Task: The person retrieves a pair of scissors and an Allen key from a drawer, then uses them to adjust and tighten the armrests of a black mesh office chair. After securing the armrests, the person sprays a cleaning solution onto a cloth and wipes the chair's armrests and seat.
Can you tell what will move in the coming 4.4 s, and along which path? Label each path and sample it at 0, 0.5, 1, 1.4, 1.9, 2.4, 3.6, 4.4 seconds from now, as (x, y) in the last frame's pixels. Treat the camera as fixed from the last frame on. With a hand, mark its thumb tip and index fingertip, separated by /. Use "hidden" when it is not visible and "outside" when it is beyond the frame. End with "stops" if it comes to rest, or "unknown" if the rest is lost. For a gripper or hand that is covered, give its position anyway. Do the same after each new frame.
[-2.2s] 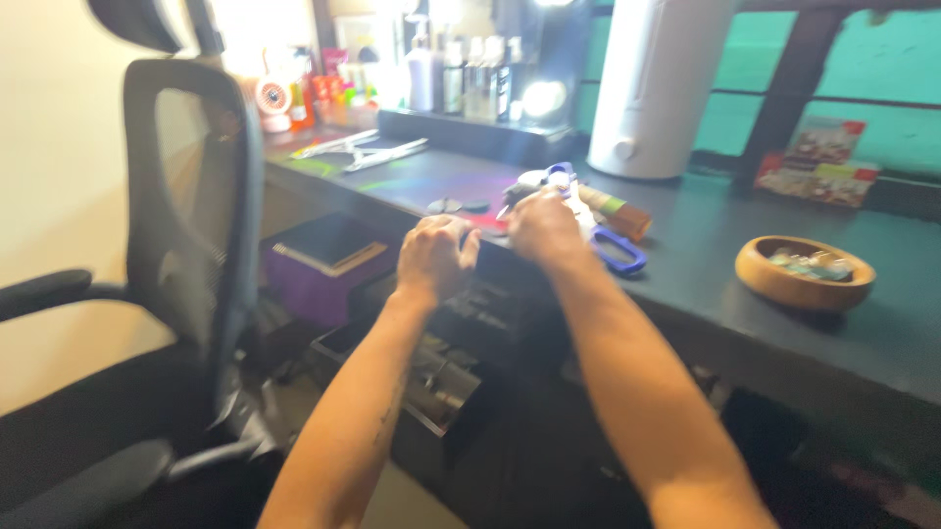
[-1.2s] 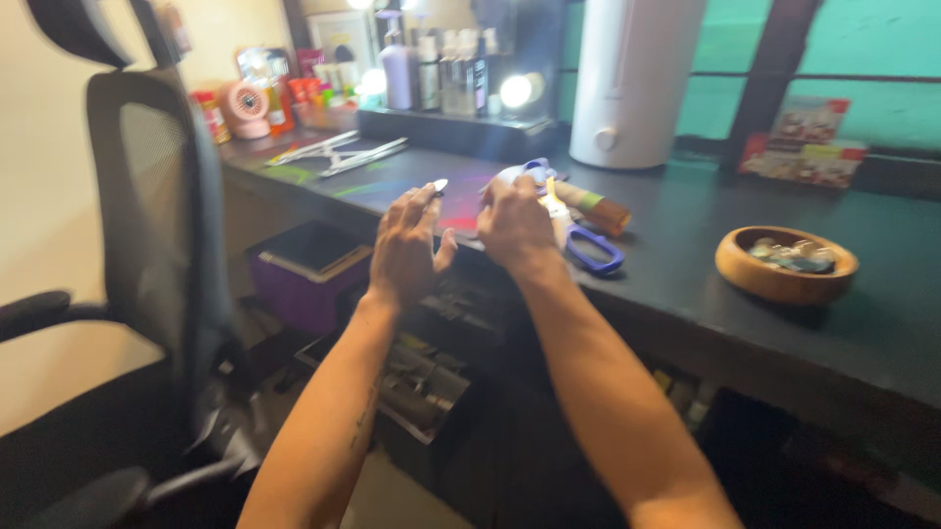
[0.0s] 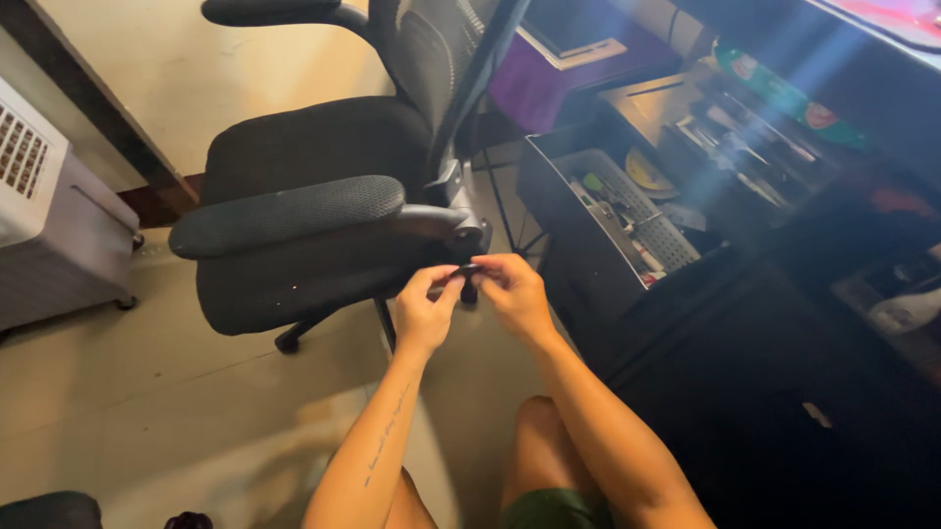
black mesh office chair: (368, 169) (368, 169) (368, 169) (367, 162) (360, 157) (377, 156) (328, 155) (280, 167)
round black plastic cap: (466, 269) (469, 239) (470, 234) (475, 233) (470, 234) (479, 232) hidden hidden
left hand: (458, 279)/(453, 270) (458, 252)/(449, 251) (470, 244)/(443, 219) (479, 240)/(456, 201) (471, 245)/(441, 200) (462, 244)/(447, 197) (434, 228)/(371, 201) (281, 218)/(227, 174)
right hand: (479, 279)/(477, 261) (479, 250)/(486, 235) (481, 242)/(485, 214) (485, 242)/(482, 213) (482, 244)/(480, 219) (472, 248)/(484, 192) (496, 164)/(509, 136) (442, 212)/(421, 210)

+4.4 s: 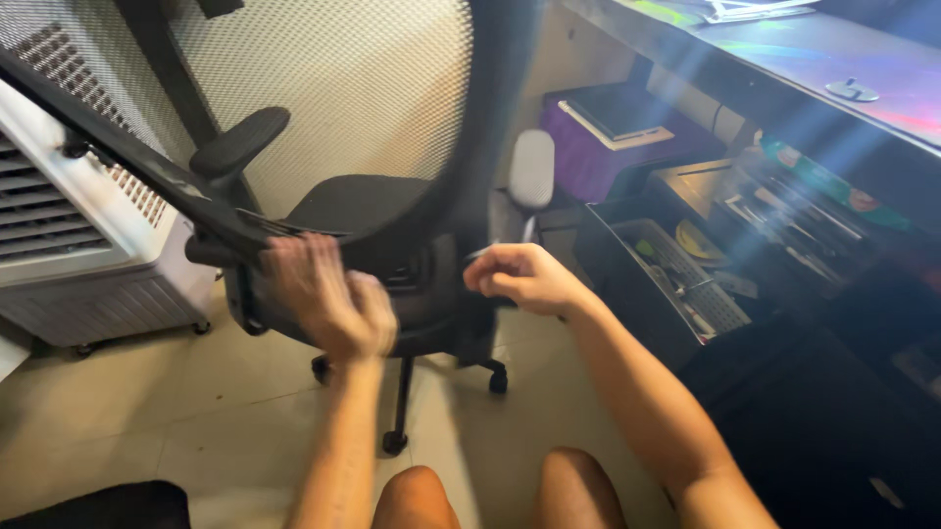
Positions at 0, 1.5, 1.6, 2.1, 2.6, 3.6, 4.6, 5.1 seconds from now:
black mesh office chair: (360, 235) (359, 254) (359, 254) (359, 254) (355, 275) (361, 260) (272, 250) (272, 250)
round black plastic cap: (851, 91) (748, 132) (680, 179) (486, 317) (450, 353) (446, 337) hidden hidden
left hand: (355, 278)/(321, 239) (661, 241)/(667, 196) (629, 262)/(631, 222) (402, 329)/(384, 312) (418, 352)/(377, 310) (449, 352)/(377, 305) (812, 264)/(780, 273) outside
right hand: (491, 283)/(472, 279) (732, 149)/(739, 120) (662, 194)/(668, 167) (495, 324)/(494, 305) (463, 358)/(462, 345) (454, 341)/(442, 325) outside outside

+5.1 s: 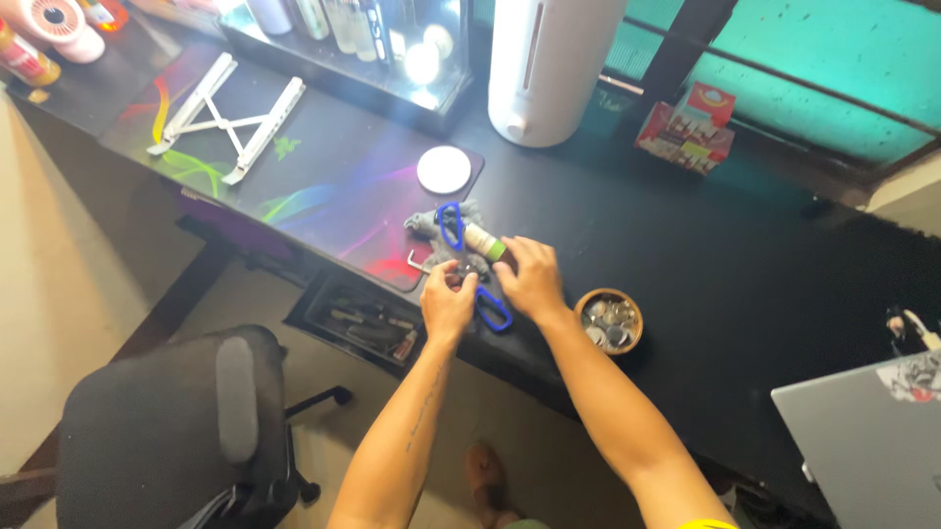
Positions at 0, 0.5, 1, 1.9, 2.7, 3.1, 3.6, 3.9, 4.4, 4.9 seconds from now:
blue-handled scissors: (470, 269) (470, 253) (393, 211) (323, 223) stops
gray cloth: (438, 240) (438, 240) (438, 240) (428, 251) (300, 317) (231, 445) (176, 506) (190, 494) (294, 401) (319, 375)
brown spray bottle: (488, 245) (517, 232) (503, 244) (448, 222) (392, 300) (335, 419) (295, 472) (311, 469) (392, 317) (419, 282)
left hand: (475, 274)/(454, 263) (478, 245)/(453, 246) (403, 208)/(385, 208) (412, 231)/(412, 196) (259, 322)/(266, 292) (149, 479)/(172, 429) outside/(108, 499) outside/(128, 484) (211, 427)/(248, 382) (268, 395)/(288, 362)
right hand: (498, 262)/(505, 239) (522, 244)/(533, 218) (500, 251)/(504, 239) (433, 233)/(437, 214) (362, 324)/(352, 278) (274, 459)/(289, 445) (232, 523)/(224, 506) (250, 518)/(245, 500) (378, 341)/(369, 296) (400, 306)/(397, 274)

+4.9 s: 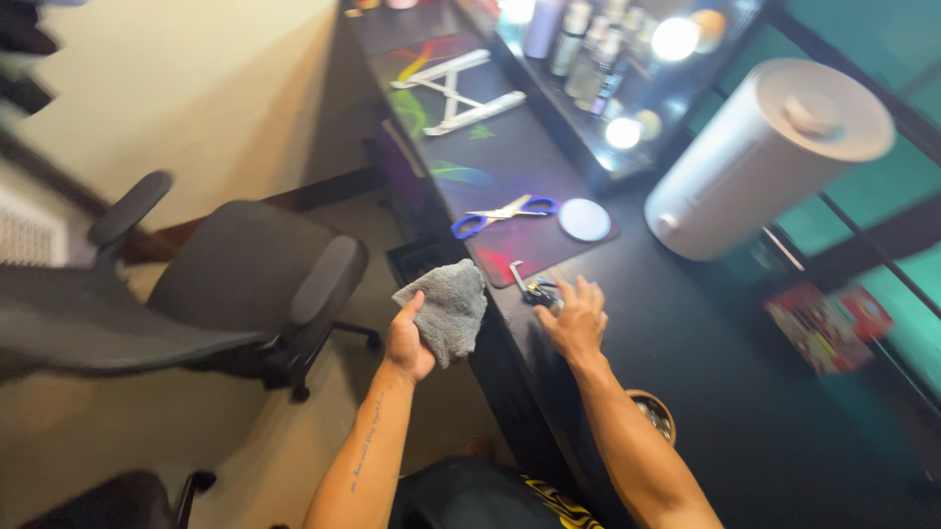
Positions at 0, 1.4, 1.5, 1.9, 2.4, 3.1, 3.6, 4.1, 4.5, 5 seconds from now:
black mesh office chair: (198, 301) (209, 284) (210, 281) (246, 265) stops
gray cloth: (448, 309) (55, 308) (50, 298) (314, 340) (524, 427) outside outside outside outside outside
brown spray bottle: (559, 304) (576, 315) stops
wooden bowl of coins: (653, 417) (653, 417) (653, 417) (653, 417) (634, 436) outside outside outside outside outside
left hand: (420, 292)/(444, 282) (68, 311)/(47, 298) (56, 301)/(36, 289) (313, 337)/(311, 330) (532, 418)/(534, 413) outside outside outside outside outside
right hand: (538, 308)/(554, 284) (151, 353)/(152, 329) (161, 353)/(158, 327) (350, 355)/(353, 330) (587, 430)/(681, 427) outside outside outside outside outside

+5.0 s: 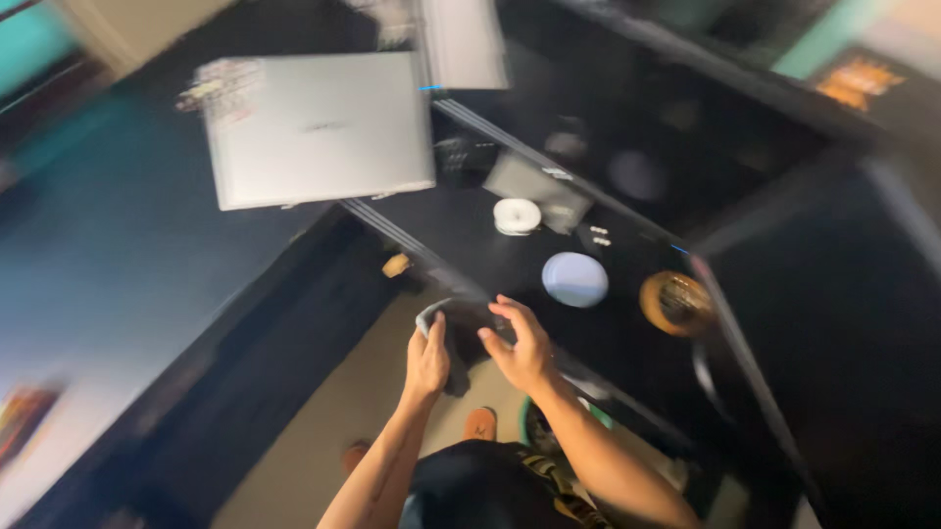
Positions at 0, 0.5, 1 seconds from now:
gray cloth: (445, 335) outside outside
left hand: (438, 316)/(451, 316) outside outside
right hand: (487, 327)/(498, 305) outside outside

